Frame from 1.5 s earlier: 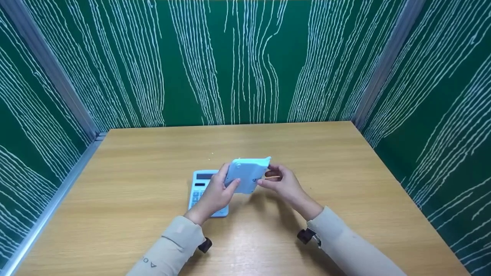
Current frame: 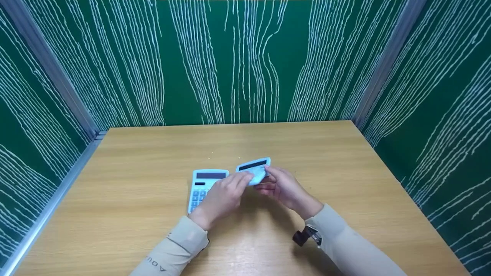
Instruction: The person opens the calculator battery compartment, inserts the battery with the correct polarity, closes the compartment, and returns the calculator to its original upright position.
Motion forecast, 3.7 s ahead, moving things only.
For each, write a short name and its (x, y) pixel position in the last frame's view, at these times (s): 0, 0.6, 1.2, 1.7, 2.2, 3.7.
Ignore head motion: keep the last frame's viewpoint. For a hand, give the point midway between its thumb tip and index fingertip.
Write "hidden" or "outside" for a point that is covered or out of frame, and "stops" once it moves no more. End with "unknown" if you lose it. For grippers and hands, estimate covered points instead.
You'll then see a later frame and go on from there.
light blue calculator: (253, 172) (254, 179) (257, 179) (260, 180) (261, 179) (260, 189)
left hand: (259, 180) (266, 188) (269, 189) (261, 179) (260, 189) (258, 200)
right hand: (271, 167) (275, 171) (281, 169) (286, 168) (287, 168) (284, 181)

